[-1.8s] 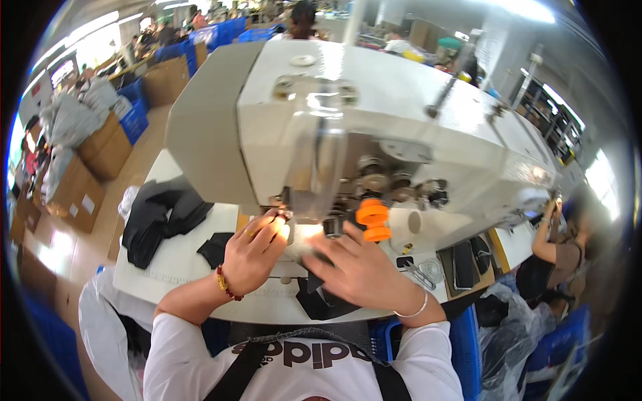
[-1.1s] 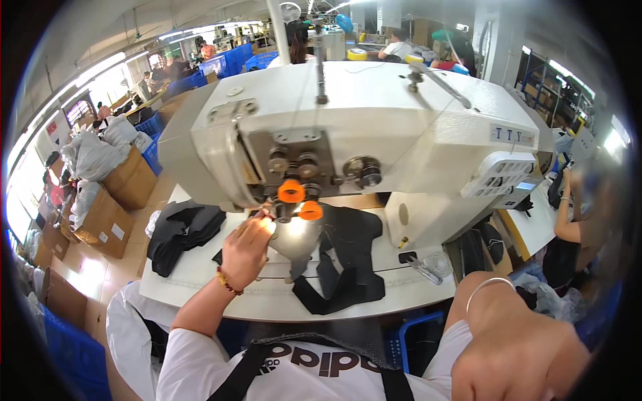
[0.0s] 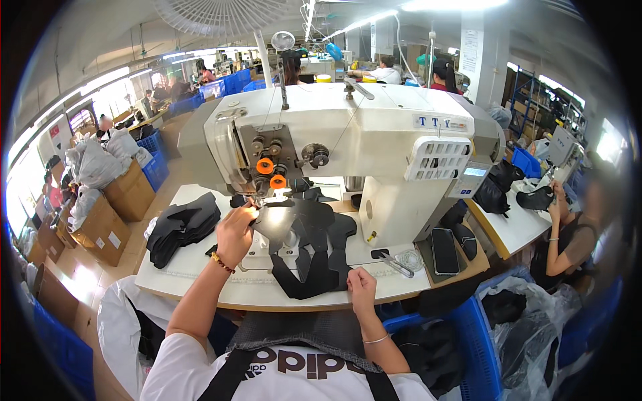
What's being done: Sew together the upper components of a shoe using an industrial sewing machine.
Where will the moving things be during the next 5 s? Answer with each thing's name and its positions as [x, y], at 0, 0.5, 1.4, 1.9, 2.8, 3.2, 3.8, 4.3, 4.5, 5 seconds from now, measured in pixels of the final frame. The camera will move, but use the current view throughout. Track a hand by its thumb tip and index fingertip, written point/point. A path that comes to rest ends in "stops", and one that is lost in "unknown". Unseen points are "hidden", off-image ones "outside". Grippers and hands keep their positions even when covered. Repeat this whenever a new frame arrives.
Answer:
black shoe upper panel: [284, 239] [283, 237] [256, 214] [252, 204] [253, 203] [255, 204] [256, 202] [258, 204] [245, 196] [199, 165]
left hand: [246, 223]/[255, 215] [250, 226]/[257, 217] [255, 234]/[260, 219] [252, 233]/[257, 222] [253, 238]/[256, 231] [251, 229]/[259, 218] [260, 226]/[259, 213] [260, 232]/[260, 220] [244, 205]/[245, 193] [196, 175]/[201, 168]
right hand: [349, 270]/[348, 281] [347, 275]/[345, 284] [296, 255]/[278, 232] [294, 250]/[283, 241] [289, 241]/[282, 241] [293, 245]/[287, 241] [299, 226]/[291, 227] [298, 237]/[289, 238] [293, 234]/[284, 233] [256, 270]/[243, 238]

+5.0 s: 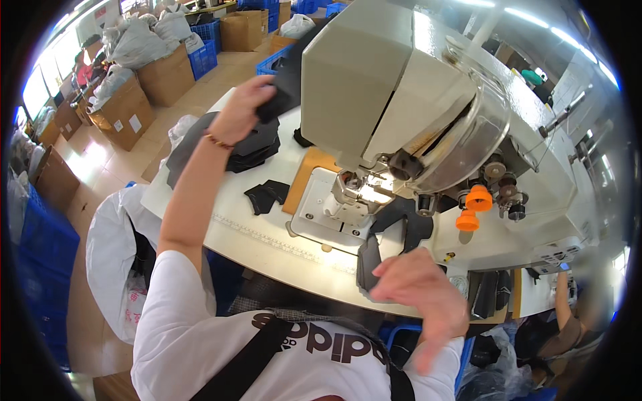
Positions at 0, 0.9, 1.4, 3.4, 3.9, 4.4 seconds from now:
black shoe upper panel: [287, 80] [233, 130] [225, 141] stops
small black fabric patch: [274, 189] [274, 189] [274, 189] [271, 197] [274, 201] [275, 206]
left hand: [270, 89]/[280, 80] [190, 135]/[187, 129] [234, 164]/[236, 153] [279, 206]/[287, 196] [283, 209]/[288, 201] [286, 214]/[292, 205]

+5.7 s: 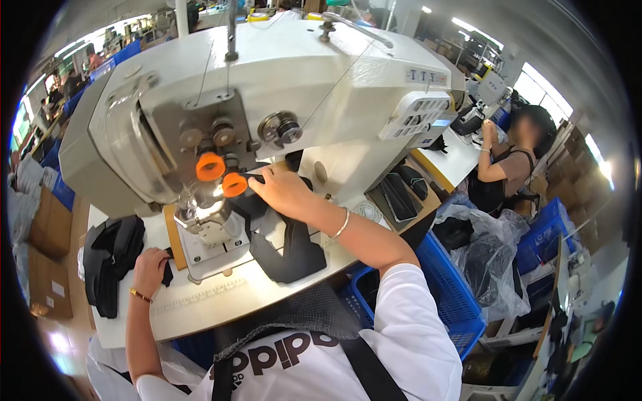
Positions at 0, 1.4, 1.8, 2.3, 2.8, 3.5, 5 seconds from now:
black shoe upper panel: [279, 233] [210, 245] [207, 247] [205, 247] [207, 245] [218, 248] [215, 239]
small black fabric patch: [167, 255] [202, 218] [202, 218] [202, 217] [202, 215] [205, 221] [202, 221]
left hand: [165, 262]/[165, 257] [215, 257]/[204, 230] [209, 251]/[203, 230] [207, 248]/[202, 226] [204, 247]/[200, 226] [203, 253]/[201, 230] [195, 241]/[195, 223]
right hand: [265, 190]/[256, 178] [242, 241]/[224, 229] [248, 245]/[226, 230] [248, 242]/[225, 228] [242, 240]/[225, 230] [237, 237]/[219, 228] [234, 226]/[216, 219]

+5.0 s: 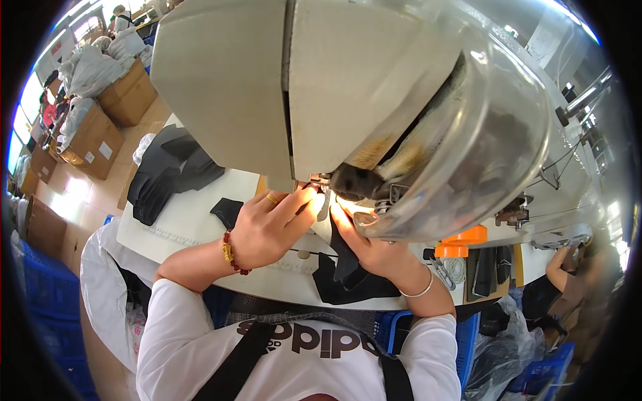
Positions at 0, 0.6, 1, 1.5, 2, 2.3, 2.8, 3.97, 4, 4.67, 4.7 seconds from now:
black shoe upper panel: [343, 251] [337, 220] [337, 216] [333, 206] [334, 202] [323, 197] [292, 197] [174, 163] [168, 167] stops
black shoe upper panel: [351, 291] [351, 291] [351, 291] [351, 291] [351, 291] [351, 291] [351, 291] [368, 250] [365, 255] [334, 248] [334, 244]
small black fabric patch: [227, 212] [227, 212] [227, 212] [227, 212] [227, 212] [227, 212] [227, 212] [227, 212] [227, 212] [228, 179] [233, 175]
left hand: [298, 219]/[312, 202] [296, 224]/[306, 212] [297, 228]/[306, 217] [295, 211]/[311, 197] [300, 209]/[309, 193] [285, 175]/[296, 165] [287, 117]/[297, 108] [165, 166]/[165, 156] [182, 173]/[182, 163] [226, 186]/[228, 181] [229, 182]/[231, 177]
right hand: [350, 227]/[336, 209] [351, 248]/[339, 246] [349, 248]/[342, 252] [354, 234]/[347, 235] [365, 214]/[355, 212] [359, 231]/[351, 231] [385, 205]/[379, 195] [412, 217]/[396, 183] [414, 219]/[399, 185] [354, 259]/[343, 244] [350, 256]/[339, 240]

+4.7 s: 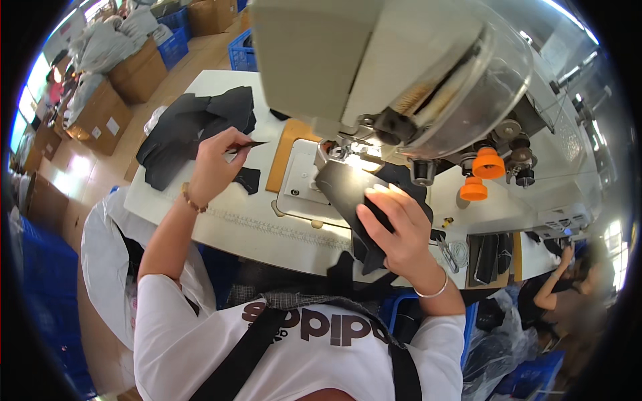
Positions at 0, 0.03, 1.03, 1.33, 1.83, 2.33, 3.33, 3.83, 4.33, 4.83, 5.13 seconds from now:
black shoe upper panel: [359, 209] [361, 203] [359, 206] [358, 204] [359, 203] [361, 209] [367, 208] [368, 206] [364, 207] [362, 180] [362, 179]
small black fabric patch: [251, 145] [257, 141] [346, 175] [349, 172] [349, 169] [346, 170] [345, 167] [347, 170] [342, 171] [334, 170] [332, 170]
left hand: [247, 153]/[250, 147] [252, 148]/[255, 142] [328, 209]/[339, 188] [331, 201]/[345, 176] [335, 199]/[346, 172] [327, 199]/[341, 177] [322, 192]/[338, 171] [323, 194]/[337, 172] [320, 190]/[331, 175] [318, 190]/[336, 175] [315, 193]/[329, 180]
right hand: [373, 227]/[364, 209] [369, 223]/[362, 204] [365, 213]/[363, 213] [365, 216]/[363, 214] [365, 209]/[361, 208] [364, 212]/[358, 210] [366, 198]/[359, 199] [359, 200]/[355, 196] [360, 204]/[352, 194] [369, 220]/[360, 216] [366, 215]/[359, 219]

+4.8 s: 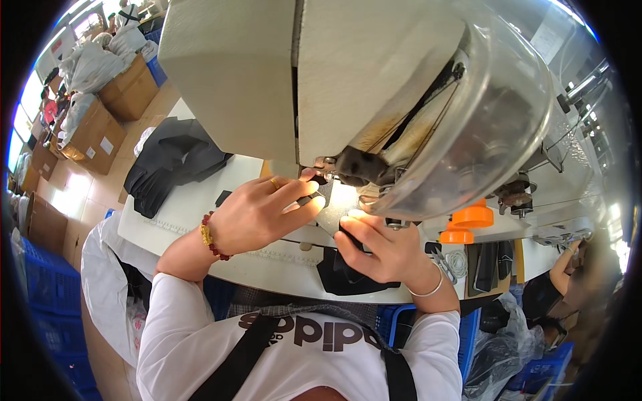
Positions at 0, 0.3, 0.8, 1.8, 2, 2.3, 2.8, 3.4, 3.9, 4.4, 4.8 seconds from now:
black shoe upper panel: [336, 209] [336, 208] [335, 197] [309, 185] [315, 177] [183, 100] [172, 158] stops
black shoe upper panel: [347, 279] [347, 279] [347, 279] [347, 279] [347, 279] [347, 279] [359, 255] [348, 265] [326, 279] [344, 243] [328, 232]
small black fabric patch: [223, 198] [223, 198] [223, 198] [223, 198] [223, 198] [223, 198] [223, 198] [235, 204] [256, 175] [322, 192] [321, 190]
left hand: [296, 216]/[312, 201] [294, 218]/[307, 205] [289, 207]/[313, 189] [298, 115]/[300, 106] [307, 90]/[308, 86] [154, 117]/[164, 118] [200, 182]/[201, 176] [230, 206]/[233, 201] [241, 178]/[242, 174] [300, 220]/[314, 203] [307, 233]/[319, 209]
right hand: [353, 241]/[342, 240] [349, 237]/[341, 244] [349, 228]/[349, 224] [357, 218]/[349, 220] [365, 210]/[358, 198] [384, 223]/[385, 210] [384, 202]/[378, 180] [406, 215]/[402, 188] [353, 248]/[347, 233] [354, 231]/[340, 218] [352, 235]/[342, 221]

